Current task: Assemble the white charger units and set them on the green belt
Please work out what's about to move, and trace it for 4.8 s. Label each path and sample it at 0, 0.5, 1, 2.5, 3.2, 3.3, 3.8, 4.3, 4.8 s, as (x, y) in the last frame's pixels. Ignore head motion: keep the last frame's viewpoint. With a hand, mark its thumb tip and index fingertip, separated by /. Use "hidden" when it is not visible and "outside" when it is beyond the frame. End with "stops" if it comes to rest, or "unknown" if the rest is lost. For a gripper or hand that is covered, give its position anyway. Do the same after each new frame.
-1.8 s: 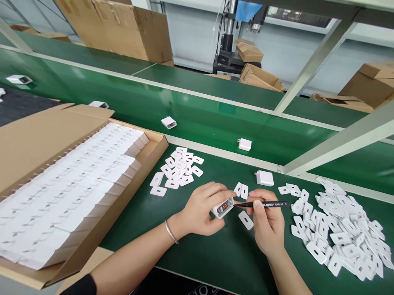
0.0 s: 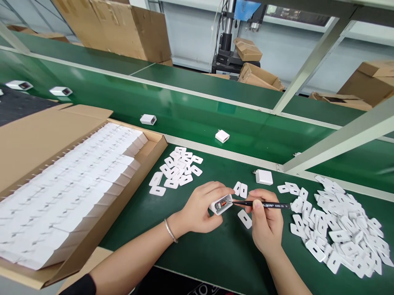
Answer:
black tweezers: (260, 204) (258, 204) (224, 179) stops
white charger unit: (221, 204) (221, 203) (212, 182) (225, 196) (227, 202) (225, 199) (208, 183) (213, 188) (222, 198)
white charger unit: (148, 120) (148, 120) (148, 120) (148, 120) (148, 120) (148, 120) (265, 147) (246, 164) (247, 168)
white slotted cover plate: (238, 188) (238, 188) (238, 188) (227, 198) (227, 206) (225, 202) (208, 183) (214, 192) (221, 204)
left hand: (217, 211)/(237, 196) (217, 210)/(237, 195) (210, 190)/(218, 174) (226, 192)/(234, 190) (226, 206)/(237, 195) (223, 200)/(234, 191) (203, 177)/(214, 175) (207, 190)/(217, 182) (218, 204)/(227, 192)
right hand: (256, 200)/(249, 194) (252, 199)/(246, 195) (251, 191)/(244, 187) (223, 203)/(228, 192) (232, 198)/(225, 191) (229, 193)/(223, 189) (257, 142)/(259, 138) (235, 175)/(231, 166) (232, 198)/(223, 183)

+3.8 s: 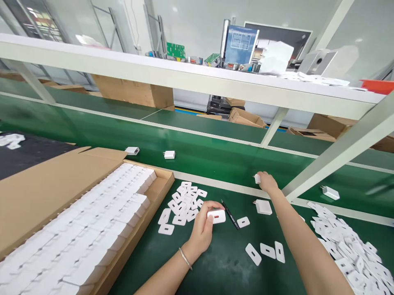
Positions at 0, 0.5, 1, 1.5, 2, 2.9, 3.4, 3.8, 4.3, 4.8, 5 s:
white charger unit: (216, 216) (222, 221) (230, 231) (234, 229) (236, 234) (236, 230) (238, 229) (241, 230) (196, 193) (147, 177) (146, 177)
white charger unit: (258, 178) (246, 195) (246, 199) stops
white charger unit: (132, 151) (132, 151) (132, 151) (132, 151) (132, 151) (132, 151) (132, 151) (132, 151) (245, 176) (250, 186) (250, 200)
white slotted cover plate: (217, 216) (223, 224) (230, 236) (232, 231) (236, 247) (235, 239) (238, 237) (241, 239) (201, 195) hidden hidden
left hand: (213, 211)/(220, 208) (217, 224)/(225, 215) (227, 236)/(234, 224) (231, 229)/(238, 223) (233, 243)/(245, 232) (234, 236)/(239, 226) (235, 238)/(241, 225) (226, 222)/(236, 213) (198, 193)/(197, 183) (155, 191)/(156, 190) (152, 192)/(152, 190)
right hand: (251, 174)/(252, 169) (238, 206)/(232, 198) (238, 229)/(229, 216) (238, 229)/(234, 219) (239, 243)/(237, 223) (232, 237)/(234, 221) (241, 234)/(235, 220) (249, 236)/(238, 220) (241, 176)/(239, 168) (250, 188)/(245, 178) (251, 200)/(242, 190)

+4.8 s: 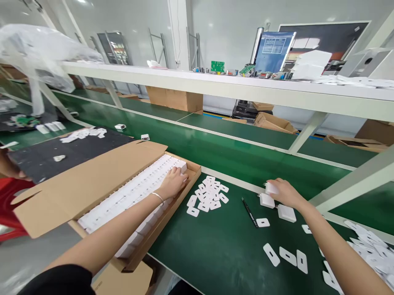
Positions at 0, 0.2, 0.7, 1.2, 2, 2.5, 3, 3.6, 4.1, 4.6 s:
white charger unit: (181, 167) (180, 167) (181, 181) stops
white charger unit: (272, 188) (270, 199) (259, 211) (253, 212) (252, 218) (258, 221) (258, 224) stops
white slotted cover plate: (263, 222) (263, 222) (263, 222) (263, 226) (271, 220) (259, 223) (256, 228) (259, 231) stops
left hand: (186, 180)/(186, 180) (183, 181)/(183, 179) (238, 212)/(248, 196) (256, 218)/(253, 209) (253, 227)/(254, 218) (259, 225)/(261, 222) (251, 223)/(261, 220) (256, 224)/(264, 226) (254, 220)/(264, 221) (252, 224)/(263, 222)
right hand: (271, 192)/(266, 183) (272, 204)/(263, 193) (255, 209)/(262, 206) (265, 229)/(262, 222) (274, 216)/(270, 217) (264, 219)/(260, 220) (260, 222)/(253, 218) (272, 222)/(255, 222) (264, 224)/(254, 222) (258, 229)/(255, 220)

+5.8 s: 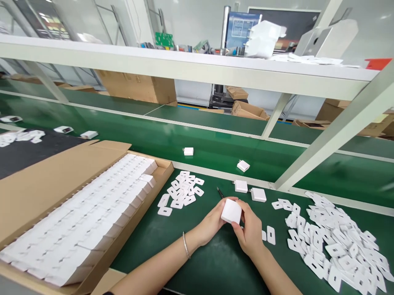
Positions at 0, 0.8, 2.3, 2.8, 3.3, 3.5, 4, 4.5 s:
white charger unit: (231, 211) (157, 168) (153, 174) stops
white charger unit: (188, 152) (188, 152) (239, 184) (228, 209) (235, 213) (235, 211) (238, 215) (234, 210)
white slotted cover plate: (263, 235) (259, 232) (253, 206) (248, 210) (239, 212) (239, 212) (239, 215) (234, 212)
left hand: (225, 199)/(238, 201) (161, 169)/(162, 166) (246, 190)/(247, 172) (235, 218)/(229, 204) (235, 224)/(239, 208) (232, 217)/(238, 206) (233, 213)/(241, 212) (226, 210)/(236, 207)
right hand: (233, 219)/(234, 202) (252, 229)/(256, 226) (249, 207)/(249, 204) (243, 210)/(243, 207) (236, 214)/(234, 212) (237, 214)/(234, 210) (238, 210)/(240, 216) (237, 209)/(233, 210)

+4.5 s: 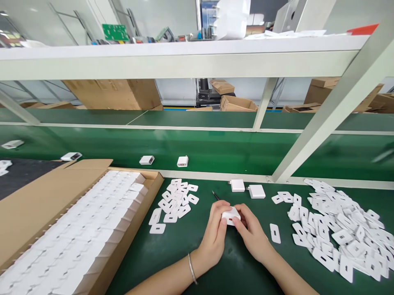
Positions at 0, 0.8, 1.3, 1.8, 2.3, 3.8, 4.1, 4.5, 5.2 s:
white charger unit: (231, 216) (231, 213) (234, 212) (234, 212) (210, 193) hidden hidden hidden hidden
white charger unit: (71, 156) (71, 156) (71, 156) (71, 156) (71, 156) hidden (192, 157) (209, 201) (202, 246)
white slotted cover plate: (275, 234) (275, 234) (275, 234) (275, 234) (275, 234) (270, 229) (268, 215) (254, 202) (236, 211)
left hand: (223, 217)/(233, 211) (227, 217)/(234, 210) (229, 213)/(229, 204) (224, 210)/(229, 201) (211, 200)/(203, 186) (181, 156)/(176, 154) (196, 151)/(194, 152) (219, 174)/(222, 179) (224, 201)/(232, 209)
right hand: (235, 213)/(231, 214) (231, 219)/(231, 207) (232, 217)/(232, 207) (231, 219)/(233, 207) (237, 214)/(242, 202) (277, 231)/(277, 227) (273, 215)/(273, 216) (256, 202)/(252, 205) (243, 206)/(242, 203)

